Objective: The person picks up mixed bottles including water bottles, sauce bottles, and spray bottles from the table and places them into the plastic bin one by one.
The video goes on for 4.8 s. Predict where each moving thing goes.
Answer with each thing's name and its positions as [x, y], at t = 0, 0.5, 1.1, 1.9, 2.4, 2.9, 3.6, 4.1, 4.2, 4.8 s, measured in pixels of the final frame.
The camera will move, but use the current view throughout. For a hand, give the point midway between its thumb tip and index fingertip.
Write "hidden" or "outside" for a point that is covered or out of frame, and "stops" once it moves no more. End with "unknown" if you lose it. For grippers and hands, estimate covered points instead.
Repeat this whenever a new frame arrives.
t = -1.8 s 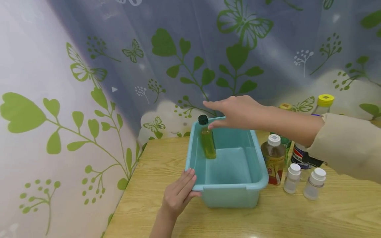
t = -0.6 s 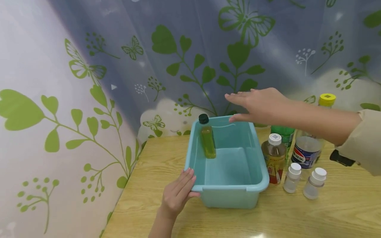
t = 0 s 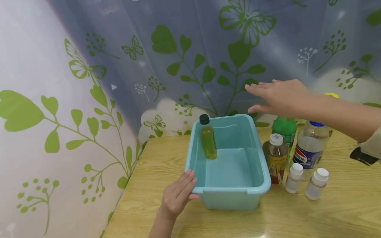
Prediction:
right hand: [245, 102] [258, 91] [275, 84] [298, 74] [312, 71] [319, 77] [317, 91] [312, 100] [313, 100] [315, 104]

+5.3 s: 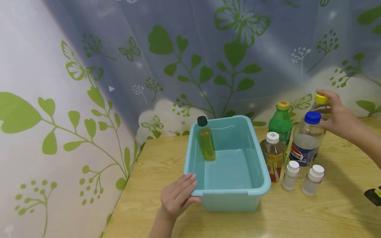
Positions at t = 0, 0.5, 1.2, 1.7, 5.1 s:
right hand: [312, 107] [310, 100] [311, 98] [316, 92] unknown

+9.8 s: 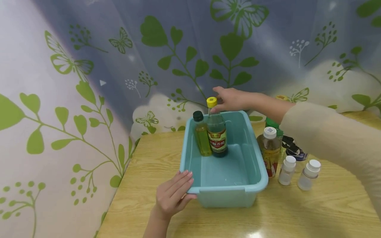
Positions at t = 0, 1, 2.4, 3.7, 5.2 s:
clear Pepsi bottle with blue cap: [296, 149] [296, 149] [296, 149] [296, 149] [308, 143]
right hand: [212, 101] [215, 78] [287, 44] [315, 76] [297, 116]

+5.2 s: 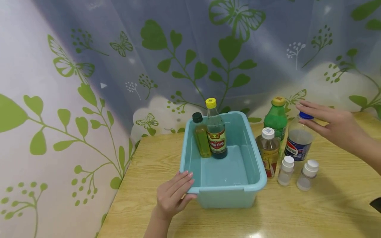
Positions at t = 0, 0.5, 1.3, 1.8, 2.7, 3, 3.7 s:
clear Pepsi bottle with blue cap: [299, 140] [299, 139] [302, 131] [309, 120] [313, 93] [309, 84] [286, 83]
right hand: [294, 116] [294, 115] [300, 104] [307, 90] [307, 55] [307, 42] [285, 38]

